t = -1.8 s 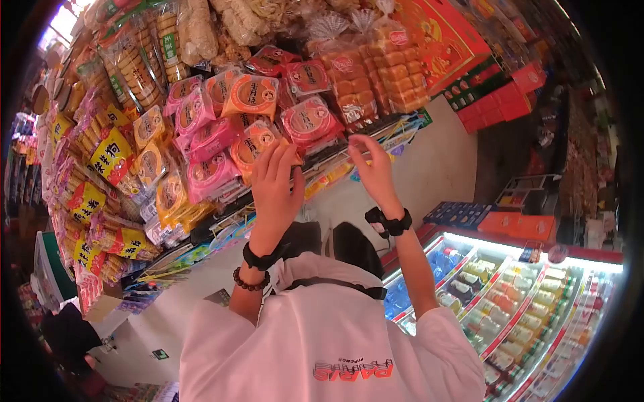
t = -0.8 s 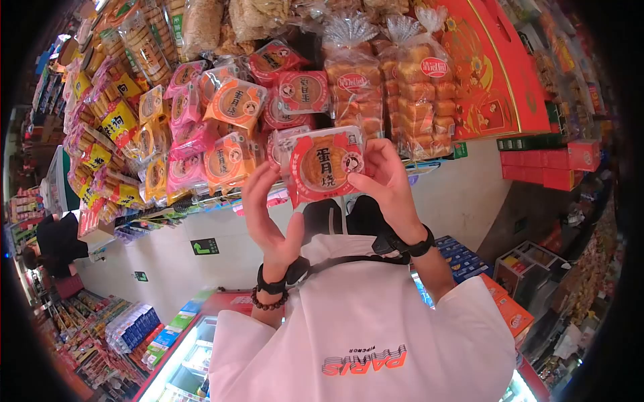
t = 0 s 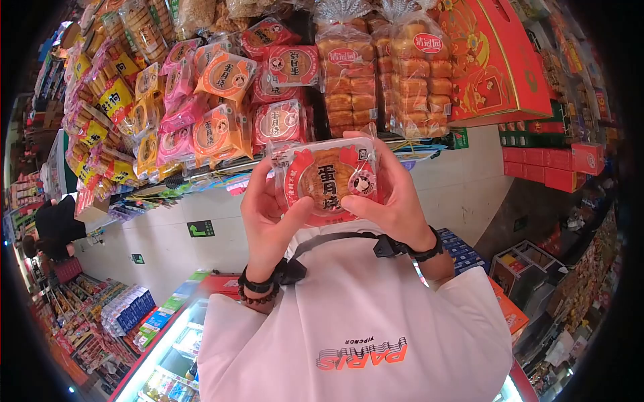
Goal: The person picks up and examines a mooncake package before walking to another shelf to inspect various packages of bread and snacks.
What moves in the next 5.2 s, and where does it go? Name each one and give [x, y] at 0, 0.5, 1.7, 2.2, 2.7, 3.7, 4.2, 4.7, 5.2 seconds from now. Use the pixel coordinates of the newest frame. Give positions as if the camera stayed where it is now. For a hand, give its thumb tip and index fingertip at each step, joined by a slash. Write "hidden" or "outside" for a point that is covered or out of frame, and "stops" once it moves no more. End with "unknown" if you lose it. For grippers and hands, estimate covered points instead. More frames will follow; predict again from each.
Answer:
red mooncake package: [328, 181] [316, 190] [320, 180] [304, 131] [273, 115] stops
red mooncake package: [293, 65] [293, 65] [293, 65] [293, 65] [293, 65] [282, 64] [274, 71] stops
orange mooncake package: [226, 75] [226, 75] [226, 75] [226, 75] [226, 75] [231, 77] [219, 80] [215, 85] [217, 86]
left hand: [307, 199]/[273, 149] [270, 200]/[259, 158] [285, 177]/[282, 151] [244, 169]/[237, 153] [265, 144]/[258, 119] [223, 103]/[226, 70] [214, 103]/[206, 81] [208, 115]/[201, 96] [164, 134]/[165, 113]
right hand: [342, 201]/[349, 131] [337, 192]/[340, 135] [337, 188]/[348, 139] [322, 125]/[330, 110] [283, 113]/[298, 111] [296, 69]/[308, 62] [287, 73]/[298, 65] [285, 80]/[299, 61] [227, 130]/[228, 109]

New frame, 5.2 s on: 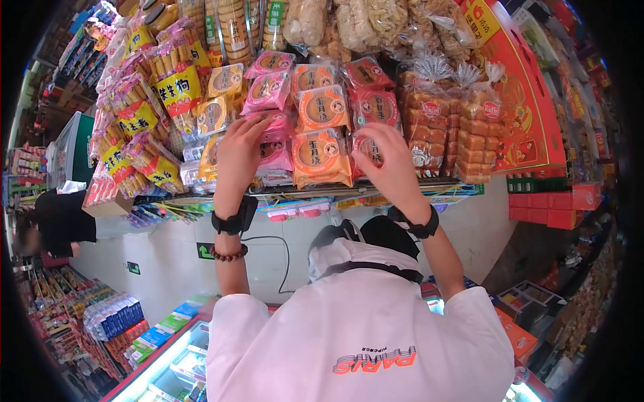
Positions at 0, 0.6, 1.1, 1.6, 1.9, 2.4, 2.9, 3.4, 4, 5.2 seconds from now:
left hand: [259, 140]/[269, 118] [288, 93]/[261, 72] [257, 103]/[273, 81] [439, 225]/[418, 232] [501, 243]/[489, 244] [535, 269]/[534, 266] [564, 251]/[562, 253] [573, 262]/[572, 262] [582, 264]/[581, 263] [587, 287]/[586, 288]
right hand: [358, 153]/[364, 134] [346, 170]/[353, 153] [400, 175]/[409, 160] [469, 208]/[465, 213] [521, 243]/[511, 255] [545, 292]/[537, 296] [557, 280]/[553, 281] [558, 289]/[556, 288] [579, 285]/[576, 286] [581, 296]/[582, 299]

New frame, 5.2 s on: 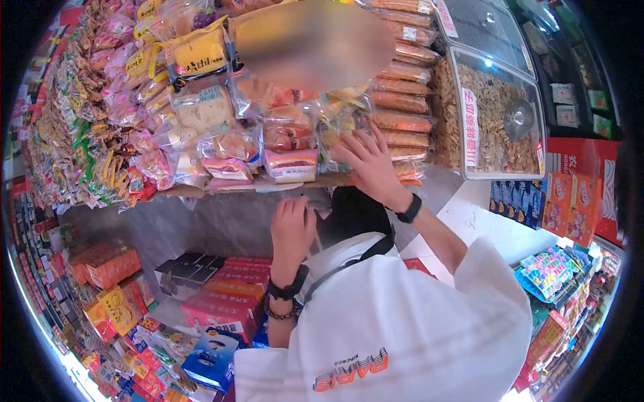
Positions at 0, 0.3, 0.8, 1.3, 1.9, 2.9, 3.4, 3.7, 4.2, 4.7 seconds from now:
yellow and clear bun package: [344, 151] [330, 180] [289, 218] [287, 217] [323, 221] [388, 172] [331, 160] [332, 163] [338, 161] [338, 161]
left hand: [311, 209]/[307, 199] [290, 195]/[289, 173] [260, 224]/[265, 195] [260, 222]/[264, 199] [300, 213]/[316, 181] [326, 183]/[327, 162] [303, 176]/[307, 157] [328, 174]/[329, 146] [330, 176]/[331, 151] [341, 172]/[343, 153]
right hand: [354, 169]/[335, 145] [339, 204]/[330, 163] [342, 240]/[309, 206] [293, 236]/[309, 201] [332, 205]/[337, 187] [394, 186]/[415, 156] [344, 166]/[352, 144] [347, 166]/[349, 148] [401, 188]/[393, 171] [397, 187]/[387, 171]

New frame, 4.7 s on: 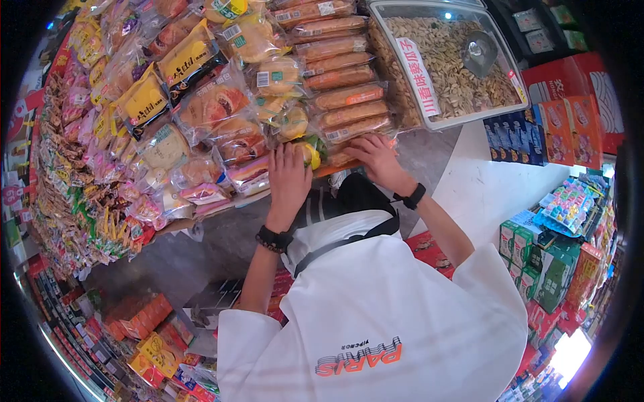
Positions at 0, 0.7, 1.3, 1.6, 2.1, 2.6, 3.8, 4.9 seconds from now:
left hand: [304, 165]/[299, 146] [305, 186]/[297, 164] [254, 201]/[251, 193] [206, 216]/[203, 207] [198, 222]/[188, 204] [192, 264]/[193, 259] [149, 277]/[150, 273] [105, 260]/[101, 255]
right hand: [366, 163]/[349, 150] [353, 163]/[343, 151] [299, 172]/[289, 157] [260, 192]/[249, 178] [219, 217]/[211, 205] [201, 231]/[197, 227] [132, 237]/[122, 228] [104, 237]/[95, 225]

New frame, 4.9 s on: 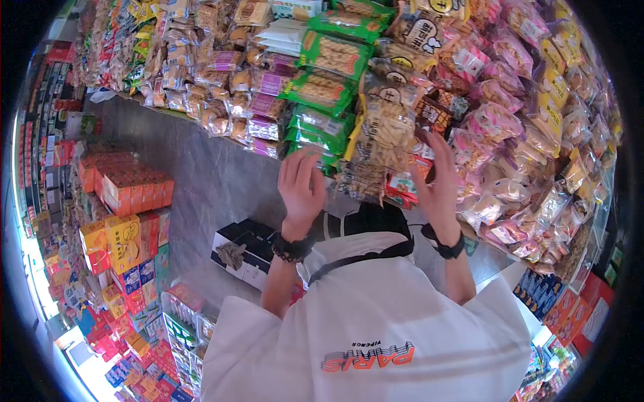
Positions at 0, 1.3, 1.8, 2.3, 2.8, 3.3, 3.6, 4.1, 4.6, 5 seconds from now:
clear snack pack with purple label: [218, 66] [218, 66] [218, 66] [213, 62] [267, 58] [284, 64] stops
clear pack of nut brittle: hidden hidden hidden hidden [217, 70] [217, 70] [217, 70] [214, 68] [197, 67] [174, 81]
left hand: [316, 168]/[318, 155] [195, 152]/[200, 150] [197, 86]/[201, 75] [206, 74]/[210, 57] [252, 70]/[256, 54] [266, 74]/[279, 57] [199, 91]/[204, 84] [188, 109]/[193, 96] [176, 105]/[180, 88] [160, 84]/[167, 74]
right hand: [415, 164]/[430, 135] [238, 111]/[240, 91] [237, 103]/[243, 87] [212, 95]/[218, 83] [226, 118]/[233, 110] [238, 111]/[242, 103] [216, 96]/[219, 85] [206, 78]/[220, 52] [185, 69]/[208, 52] [175, 88]/[194, 79]

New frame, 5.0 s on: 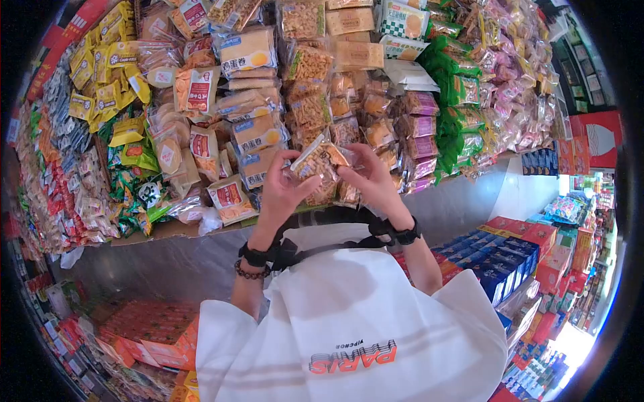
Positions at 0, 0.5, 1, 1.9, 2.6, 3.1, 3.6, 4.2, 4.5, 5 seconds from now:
clear pack of nut brittle: [318, 165] [323, 210] [373, 140] [366, 141] [366, 134] [362, 127] [362, 127] [363, 126] [361, 126] [358, 130]
left hand: [315, 174]/[305, 157] [316, 214]/[316, 195] [301, 191]/[299, 179] [355, 136]/[363, 124] [350, 135]/[362, 125] [333, 159]/[334, 138] [359, 130]/[359, 112] [362, 133]/[367, 117] [356, 140]/[362, 128] [356, 139]/[365, 117]
right hand: [339, 170]/[344, 151] [335, 217]/[334, 201] [377, 152]/[385, 137] [377, 144]/[379, 126] [382, 151]/[382, 131] [385, 149]/[385, 130] [385, 153]/[385, 132] [413, 161]/[416, 142] [395, 167]/[392, 149] [392, 165]/[390, 143]

